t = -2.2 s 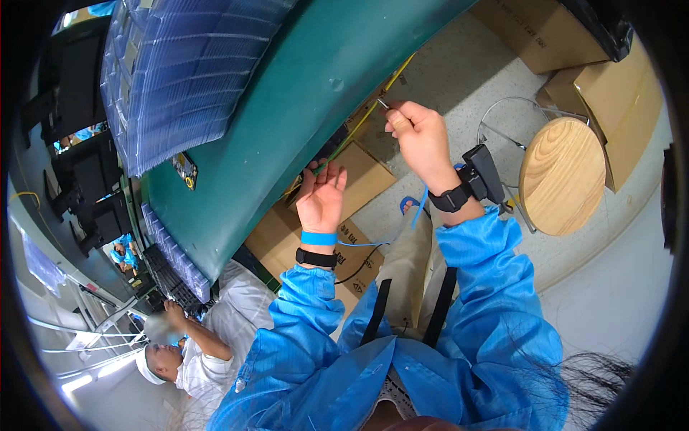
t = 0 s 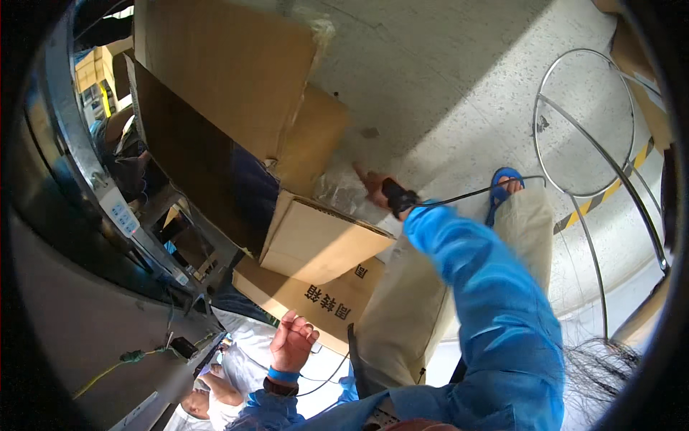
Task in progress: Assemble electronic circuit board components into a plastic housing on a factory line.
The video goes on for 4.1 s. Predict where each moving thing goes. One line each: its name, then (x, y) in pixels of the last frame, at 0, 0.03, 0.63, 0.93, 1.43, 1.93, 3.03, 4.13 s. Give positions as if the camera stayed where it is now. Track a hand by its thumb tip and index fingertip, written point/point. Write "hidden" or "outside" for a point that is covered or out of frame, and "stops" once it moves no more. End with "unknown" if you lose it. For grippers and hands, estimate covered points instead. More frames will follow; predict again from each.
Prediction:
clear plastic wrap: (342, 195) (342, 195) (493, 173) hidden hidden hidden hidden hidden
left hand: (277, 327)/(290, 315) (280, 325)/(293, 313) (285, 363)/(303, 352) (236, 418)/(251, 407) outside/(227, 425) (274, 420)/(282, 408) (327, 337)/(311, 308) (326, 295)/(329, 290)
right hand: (367, 188)/(358, 173) (359, 193)/(350, 176) (492, 189)/(498, 184) unknown

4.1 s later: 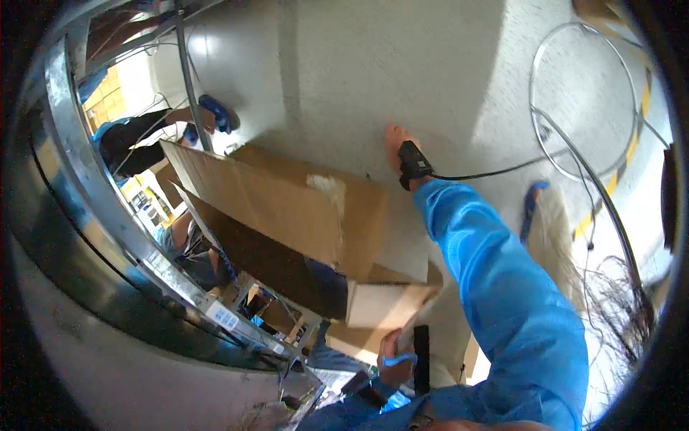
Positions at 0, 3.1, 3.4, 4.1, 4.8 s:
circuit board with yellow ring: hidden (177, 400) (177, 400) (172, 411) (166, 423)

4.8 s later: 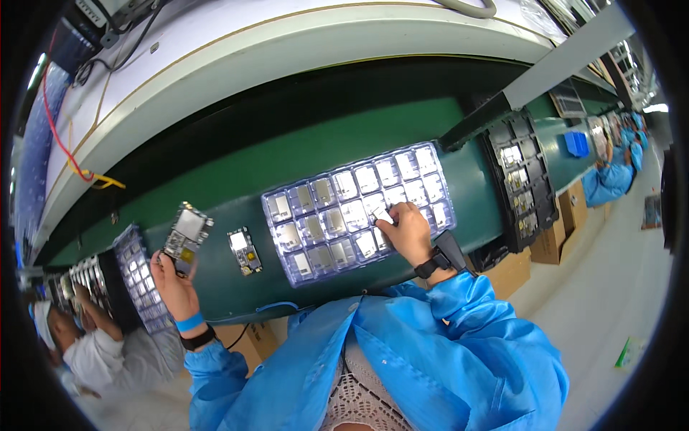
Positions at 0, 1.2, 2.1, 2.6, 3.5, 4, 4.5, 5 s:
circuit board with yellow ring: (186, 237) (476, 225) (464, 212) (460, 209) (474, 203) (478, 203) (508, 189) (497, 137)
small metal shield cover: (382, 217) (458, 215) (449, 206) (449, 205) (455, 211) (454, 210) (489, 189) (492, 135)
left hand: (162, 256)/(162, 247) (447, 240)/(436, 208) (444, 227)/(432, 196) (445, 217)/(430, 198) (445, 220)/(433, 209) (450, 217)/(439, 205) (485, 194)/(472, 177) (368, 214)/(353, 203)
right hand: (382, 222)/(394, 217) (473, 206)/(468, 201) (461, 195)/(459, 196) (458, 197)/(459, 191) (465, 195)/(475, 164) (469, 208)/(471, 189) (507, 189)/(499, 177) (507, 133)/(508, 128)

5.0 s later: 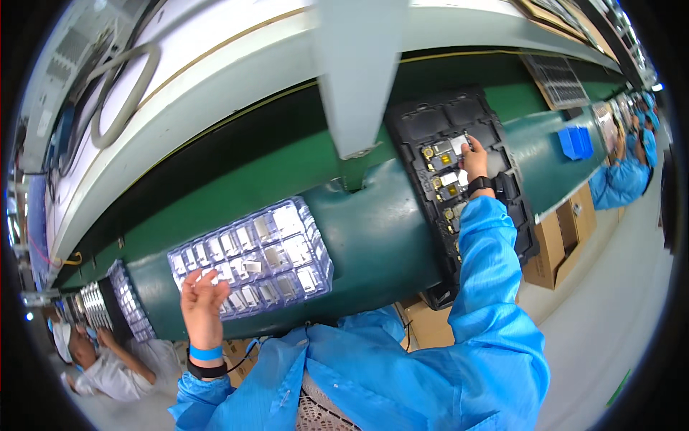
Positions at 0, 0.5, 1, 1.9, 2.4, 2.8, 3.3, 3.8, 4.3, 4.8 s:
circuit board with yellow ring: (447, 152) (448, 153) (415, 164) stops
circuit board with yellow ring: (177, 292) (177, 292) (190, 287) (146, 285) (211, 297) (223, 306) (228, 306) (232, 307) (226, 312) (228, 313)
small metal shield cover: hidden hidden hidden (249, 247) (201, 302) (206, 312) (208, 312) (213, 313) (210, 323) (208, 324)
left hand: (206, 285)/(201, 273) (175, 323)/(172, 323) (203, 293)/(191, 306) (151, 302)/(148, 297) (183, 319)/(181, 300) (196, 327)/(194, 304) (202, 328)/(198, 302) (206, 329)/(201, 304) (205, 326)/(204, 314) (202, 328)/(201, 316)
right hand: (462, 144)/(465, 137) (453, 148)/(466, 138) (390, 202)/(401, 184) (250, 257)/(253, 254) (202, 305)/(202, 299) (210, 312)/(209, 303) (213, 310)/(211, 304) (217, 310)/(216, 305) (212, 318)/(218, 312) (219, 311)/(223, 300)

